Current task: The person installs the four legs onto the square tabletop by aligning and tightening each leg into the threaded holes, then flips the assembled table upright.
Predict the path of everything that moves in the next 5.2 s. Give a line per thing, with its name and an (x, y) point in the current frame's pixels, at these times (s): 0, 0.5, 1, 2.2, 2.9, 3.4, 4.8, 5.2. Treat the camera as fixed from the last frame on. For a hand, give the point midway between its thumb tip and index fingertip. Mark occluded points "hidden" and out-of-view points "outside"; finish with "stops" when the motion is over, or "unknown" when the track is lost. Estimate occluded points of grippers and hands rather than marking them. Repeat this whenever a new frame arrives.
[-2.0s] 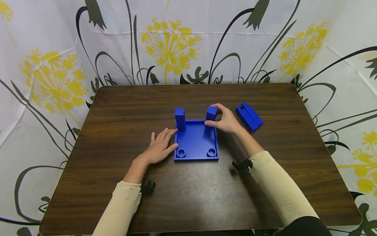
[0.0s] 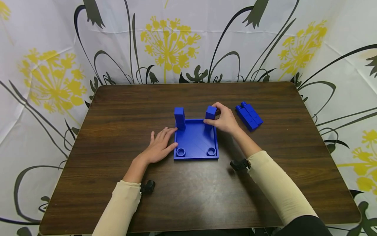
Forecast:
right hand: (200, 117) (200, 114) (199, 116) (201, 118) (201, 118) (201, 119) (237, 122) (237, 123)

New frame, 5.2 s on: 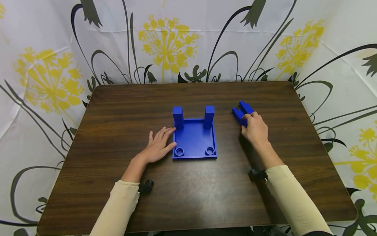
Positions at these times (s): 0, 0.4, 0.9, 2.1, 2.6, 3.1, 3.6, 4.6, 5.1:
blue square table leg: (242, 119) (242, 120) (243, 117) (179, 139) (177, 143) stops
right hand: (235, 122) (235, 122) (236, 115) (171, 136) (168, 142) (168, 141) (168, 142) (168, 146) (165, 144)

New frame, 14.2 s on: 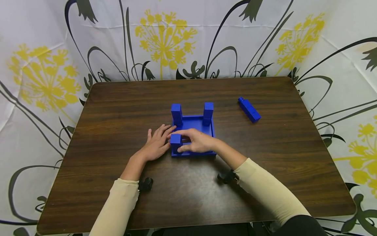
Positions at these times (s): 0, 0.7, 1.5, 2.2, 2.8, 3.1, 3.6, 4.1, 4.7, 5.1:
blue square table leg: (250, 109) (250, 109) (250, 109) (249, 109) (257, 110) (256, 111) (228, 126) (215, 138) (211, 140) (211, 141)
right hand: (166, 143) (174, 143) (240, 104) (242, 113) (248, 111) (247, 110) (219, 123) (205, 137) (203, 140) (202, 138)

